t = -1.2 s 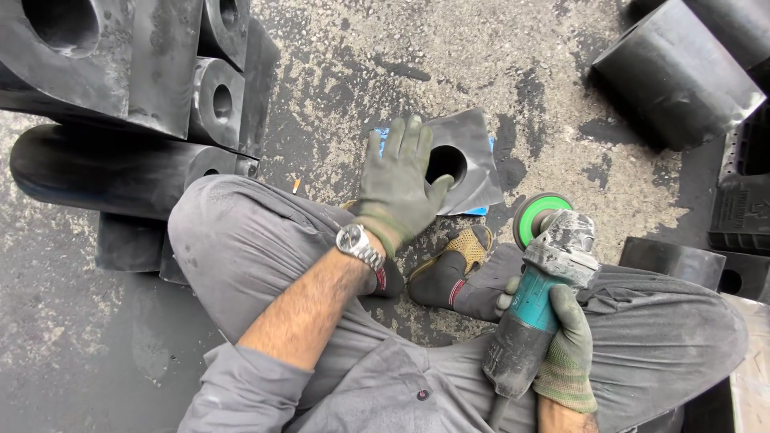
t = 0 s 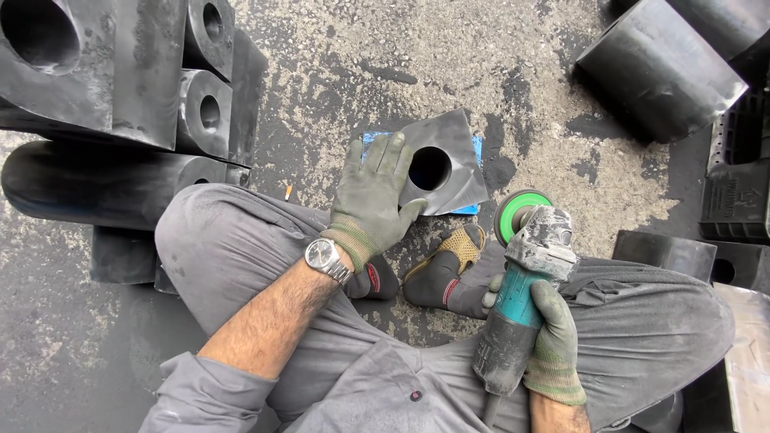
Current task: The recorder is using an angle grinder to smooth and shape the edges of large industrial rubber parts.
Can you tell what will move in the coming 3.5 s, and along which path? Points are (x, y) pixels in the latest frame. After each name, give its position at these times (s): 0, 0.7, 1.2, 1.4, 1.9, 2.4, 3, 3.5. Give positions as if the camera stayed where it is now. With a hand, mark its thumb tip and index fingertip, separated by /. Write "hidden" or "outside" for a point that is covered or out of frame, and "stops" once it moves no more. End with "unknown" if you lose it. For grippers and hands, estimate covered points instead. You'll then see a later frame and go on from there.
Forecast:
teal angle grinder with green disc: (521, 292) (509, 261) (475, 196) (458, 192) (445, 186) (450, 192) (500, 192) (555, 238)
black D-shaped rubber block with hole: (430, 168) (419, 168) (389, 159) (389, 159) (389, 159) (389, 159) (389, 159) (435, 176)
left hand: (421, 202)/(404, 146) (433, 212)/(404, 170) (466, 241)/(469, 268) (454, 241)/(461, 261) (444, 232)/(463, 255) (453, 239)/(472, 254) (462, 226)/(459, 236) (452, 175)/(430, 125)
right hand: (544, 284)/(502, 276) (534, 249)/(497, 238) (482, 176)/(464, 180) (461, 174)/(445, 178) (442, 166)/(432, 168) (449, 179)/(439, 185) (511, 179)/(488, 179) (588, 224)/(546, 211)

